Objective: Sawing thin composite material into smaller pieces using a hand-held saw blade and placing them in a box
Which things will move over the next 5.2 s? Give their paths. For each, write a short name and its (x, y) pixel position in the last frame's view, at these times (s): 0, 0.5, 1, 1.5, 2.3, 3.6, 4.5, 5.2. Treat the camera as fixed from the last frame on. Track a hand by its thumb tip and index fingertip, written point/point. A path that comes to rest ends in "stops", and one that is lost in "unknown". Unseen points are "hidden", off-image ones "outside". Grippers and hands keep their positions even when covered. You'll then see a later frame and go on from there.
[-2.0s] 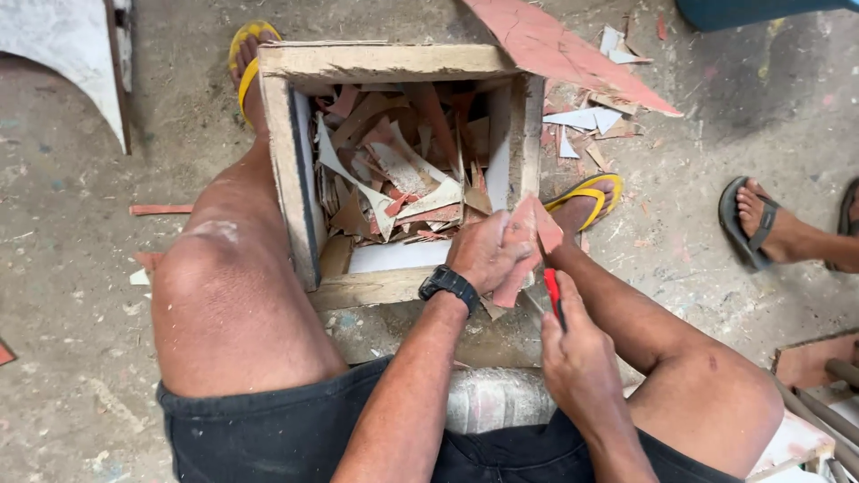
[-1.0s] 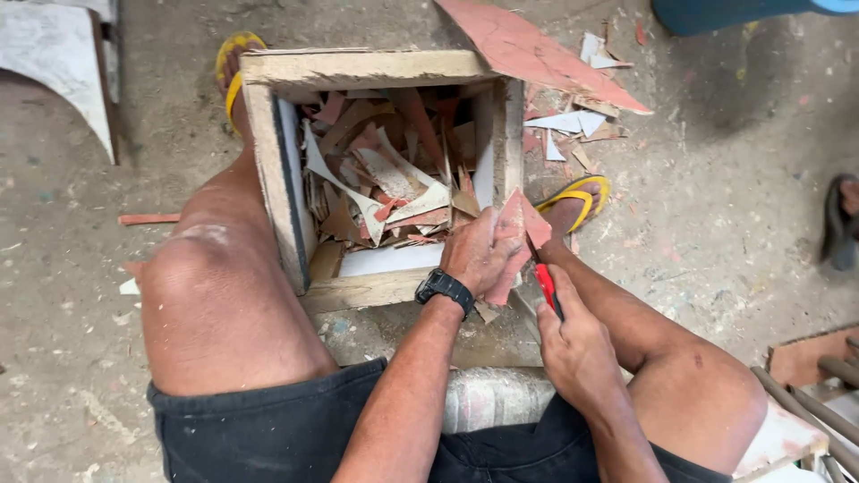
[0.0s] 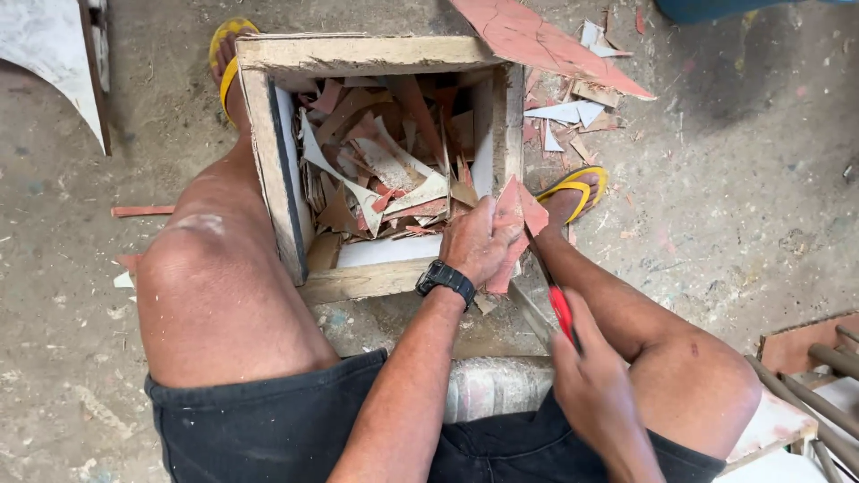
hand saw with red and black handle: (554, 291) (538, 262) (540, 260) (552, 291) (560, 325) (553, 299) (535, 262) (548, 296)
left hand: (512, 231)/(499, 222) (526, 242)/(502, 227) (512, 229)/(501, 221) stops
right hand: (559, 334)/(559, 288) (541, 304)/(549, 261) (541, 301)/(554, 259) (554, 341)/(560, 290) (566, 376)/(567, 321) (557, 343)/(555, 296) (536, 297)/(538, 258) (552, 344)/(560, 296)

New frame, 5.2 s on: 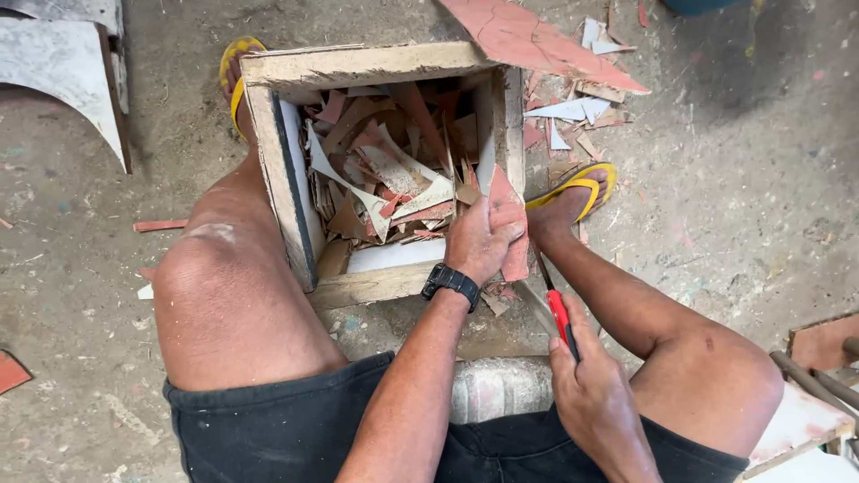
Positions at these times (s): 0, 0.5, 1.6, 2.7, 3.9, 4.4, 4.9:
hand saw with red and black handle: (553, 294) (547, 277) (540, 275) (536, 247) (538, 255) (534, 242) (551, 280)
small pink leaf-shaped board piece: (507, 217) (508, 217) (508, 215) (508, 203) stops
right hand: (558, 342)/(566, 294) (549, 315)/(555, 274) (537, 309)/(551, 270) (534, 280)/(543, 238) (537, 288)/(544, 249) (536, 276)/(541, 241) (554, 324)/(560, 276)

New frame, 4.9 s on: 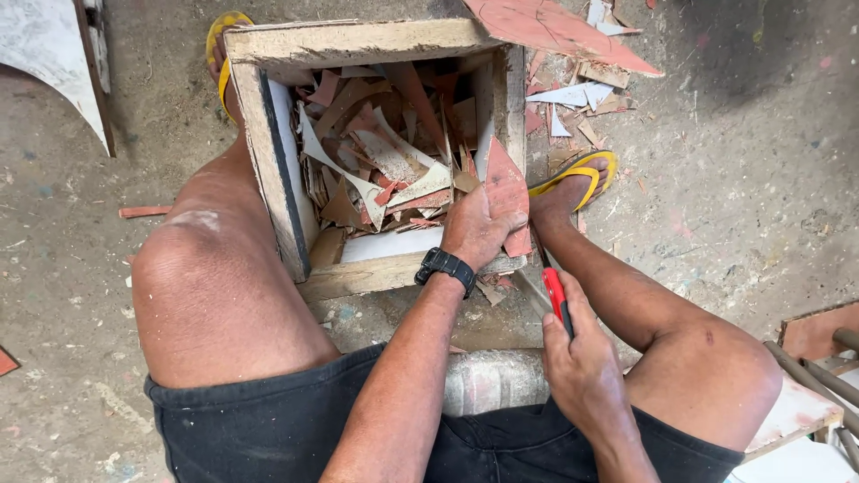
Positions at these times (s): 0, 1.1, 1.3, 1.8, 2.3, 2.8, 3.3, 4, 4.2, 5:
hand saw with red and black handle: (549, 272) (540, 257) (550, 287) (541, 264) (533, 248) (538, 251) (547, 279) (546, 287) (541, 278) (532, 255)
right hand: (551, 317)/(557, 269) (541, 298)/(546, 251) (552, 334)/(557, 285) (539, 301)/(545, 255) (525, 280)/(533, 235) (534, 280)/(541, 237) (550, 321)/(555, 275) (552, 333)/(560, 287) (543, 314)/(542, 273) (528, 290)/(534, 244)

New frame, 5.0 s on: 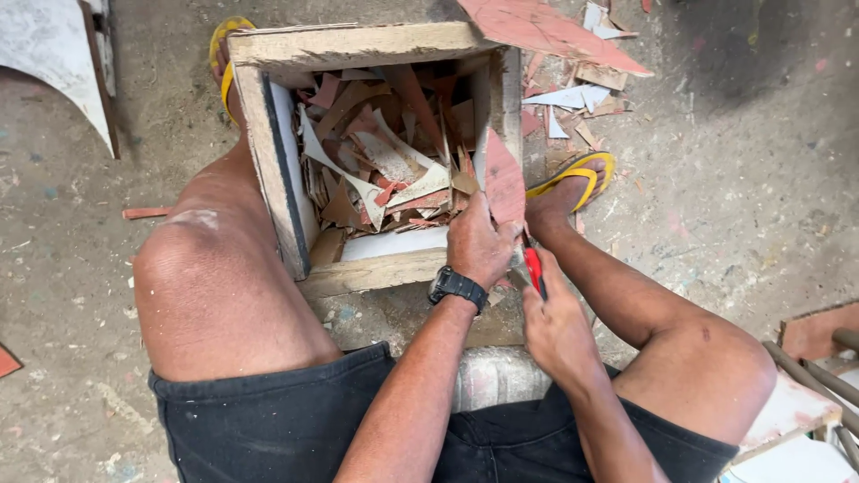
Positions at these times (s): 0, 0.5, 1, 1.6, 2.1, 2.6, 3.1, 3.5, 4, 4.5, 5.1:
hand saw with red and black handle: (529, 252) (538, 278) (532, 256) (526, 251) (603, 274) (814, 301) (842, 291) (802, 287) (790, 281) (801, 283) (811, 290)
small pink leaf-shaped board piece: (505, 181) (502, 180) (502, 178) (473, 170) (518, 211) outside (176, 413) hidden hidden hidden hidden
long pink rectangular board: (548, 28) (548, 28) (548, 28) (548, 28) (548, 28) (548, 28) (548, 28) (548, 28) (546, 31) (534, 41) (497, 109)
left hand: (513, 223)/(491, 210) (511, 224)/(493, 215) (512, 222)/(491, 214) (500, 201)/(482, 199) (508, 248)/(511, 227) (79, 439)/(25, 365) (180, 380)/(154, 385) (166, 303)/(163, 295) (602, 13)/(558, 57) (535, 156)/(521, 162) (414, 255)/(398, 252)
right hand: (525, 286)/(531, 241) (541, 319)/(550, 274) (527, 296)/(539, 256) (520, 288)/(533, 244) (583, 326)/(608, 281) (736, 326)/(781, 282) (781, 336)/outside (751, 330)/(820, 298) (739, 326)/(803, 291) (757, 327)/(812, 289) (765, 333)/(823, 295)

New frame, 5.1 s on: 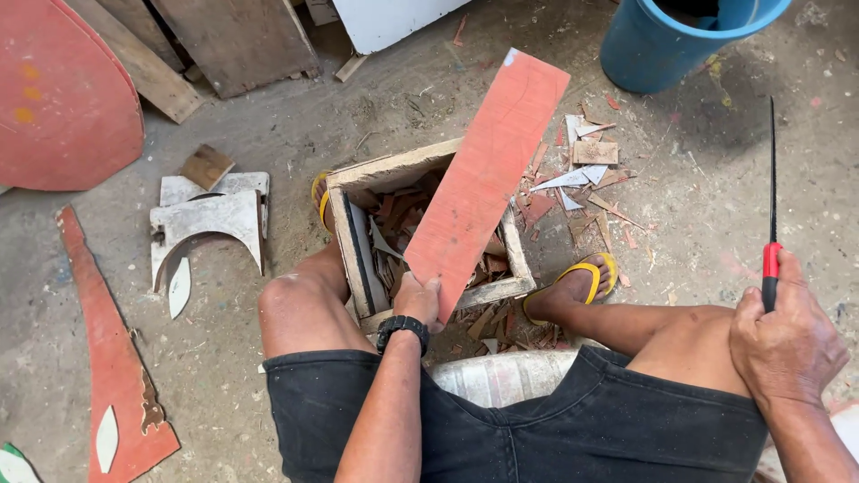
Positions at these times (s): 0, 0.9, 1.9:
hand saw with red and black handle: (772, 246) (769, 244) (714, 285)
long pink rectangular board: (485, 181) (529, 235) (543, 238)
left hand: (435, 279)/(427, 283) (421, 294)/(417, 251) (472, 247)/(450, 224)
right hand: (755, 296)/(784, 247) (756, 293)/(789, 248) (709, 347)/(732, 297)

